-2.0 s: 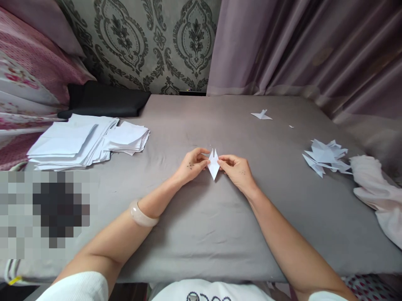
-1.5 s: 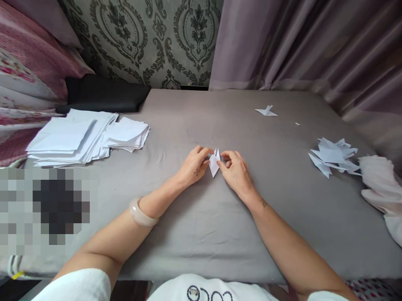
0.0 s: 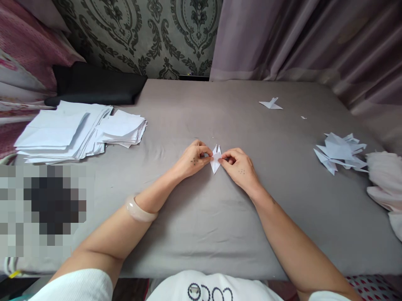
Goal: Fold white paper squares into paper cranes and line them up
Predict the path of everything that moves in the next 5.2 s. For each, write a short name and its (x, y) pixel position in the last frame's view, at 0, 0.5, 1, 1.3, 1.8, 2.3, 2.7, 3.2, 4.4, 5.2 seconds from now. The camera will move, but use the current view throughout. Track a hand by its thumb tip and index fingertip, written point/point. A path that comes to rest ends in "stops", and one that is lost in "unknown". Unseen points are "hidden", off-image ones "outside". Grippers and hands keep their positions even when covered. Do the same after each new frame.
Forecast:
left hand: (212, 158)/(213, 159) (211, 163)/(214, 162) (212, 157)/(212, 160) (213, 156)/(210, 160) (212, 156)/(209, 159) (213, 157)/(217, 159) (203, 160)/(213, 163) (199, 158)/(213, 163) (208, 165)/(217, 161) (220, 165)/(216, 159)
right hand: (221, 160)/(221, 160) (223, 165)/(216, 165) (220, 158)/(219, 163) (220, 157)/(221, 163) (219, 157)/(221, 163) (221, 157)/(218, 156) (221, 157)/(214, 153) (221, 156)/(215, 154) (224, 154)/(216, 151) (226, 162)/(218, 157)

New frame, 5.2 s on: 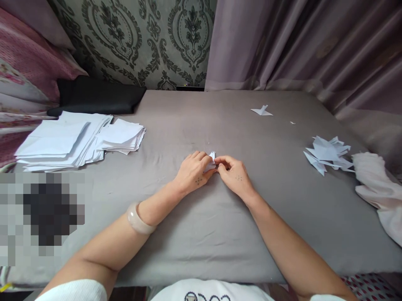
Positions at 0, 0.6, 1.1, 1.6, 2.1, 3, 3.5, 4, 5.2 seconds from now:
white folded paper crane: (212, 161) (212, 152) (217, 160) (213, 165) (214, 166) (214, 161) stops
left hand: (215, 168)/(212, 163) (209, 152)/(208, 155) (214, 155)/(213, 162) (208, 164)/(207, 167) (205, 169)/(213, 166) (209, 163)/(211, 166) (209, 164)/(209, 167) (209, 164)/(208, 167) (208, 164)/(210, 165)
right hand: (221, 166)/(213, 161) (226, 156)/(225, 151) (218, 156)/(218, 157) (219, 162)/(217, 161) (224, 168)/(215, 166) (219, 164)/(219, 168) stops

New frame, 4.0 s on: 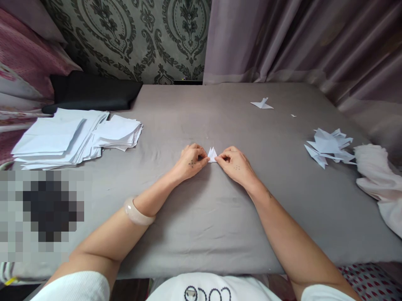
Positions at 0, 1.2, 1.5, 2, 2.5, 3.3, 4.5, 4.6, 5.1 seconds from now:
left hand: (208, 159)/(207, 162) (207, 159)/(209, 160) (208, 170)/(208, 172) (205, 178)/(208, 179) (206, 176)/(206, 180) (208, 175)/(211, 171) (210, 161)/(208, 157) (210, 162)/(209, 159) (204, 163)/(208, 164)
right hand: (217, 158)/(217, 163) (217, 158)/(218, 160) (218, 163)/(211, 162) (220, 169)/(211, 165) (223, 168)/(213, 165) (220, 161)/(209, 156) (220, 161)/(218, 156) (218, 162)/(217, 157) (221, 163)/(215, 163)

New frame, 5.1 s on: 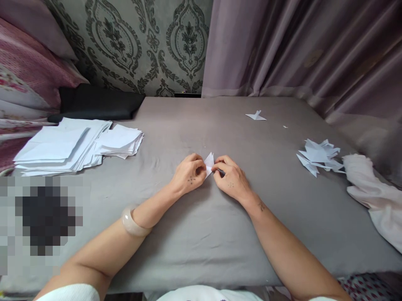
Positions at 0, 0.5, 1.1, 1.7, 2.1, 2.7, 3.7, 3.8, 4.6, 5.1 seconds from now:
right hand: (218, 171)/(212, 171) (213, 170)/(213, 163) (213, 169)/(210, 167) (213, 167)/(209, 167) (212, 166)/(211, 168) (212, 166)/(211, 166) (216, 168)/(212, 167) (220, 169)/(213, 165) (214, 167)/(212, 165) (214, 167)/(211, 169)

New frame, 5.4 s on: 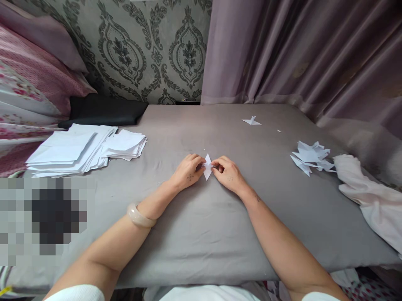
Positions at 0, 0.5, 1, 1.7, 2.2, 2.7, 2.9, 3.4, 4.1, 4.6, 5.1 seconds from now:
right hand: (213, 169)/(211, 167) (216, 167)/(214, 163) (215, 166)/(212, 164) (209, 159)/(210, 165) (210, 159)/(210, 165) (209, 160)/(211, 165) (209, 161)/(211, 165) (209, 161)/(212, 164) (212, 164)/(215, 166) (212, 163)/(216, 164) (213, 163)/(220, 165)

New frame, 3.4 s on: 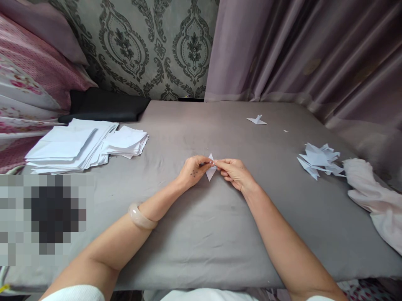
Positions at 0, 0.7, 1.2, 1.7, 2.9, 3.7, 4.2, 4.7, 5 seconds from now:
left hand: (213, 164)/(214, 165) (213, 164)/(214, 166) (213, 164)/(215, 166) (212, 164)/(215, 167) (197, 161)/(202, 159) (207, 167)/(206, 158) (207, 166)/(209, 165) stops
right hand: (212, 162)/(215, 165) (215, 165)/(219, 167) (216, 164)/(220, 165) (217, 164)/(224, 166) (218, 162)/(220, 164) (213, 166)/(210, 167) stops

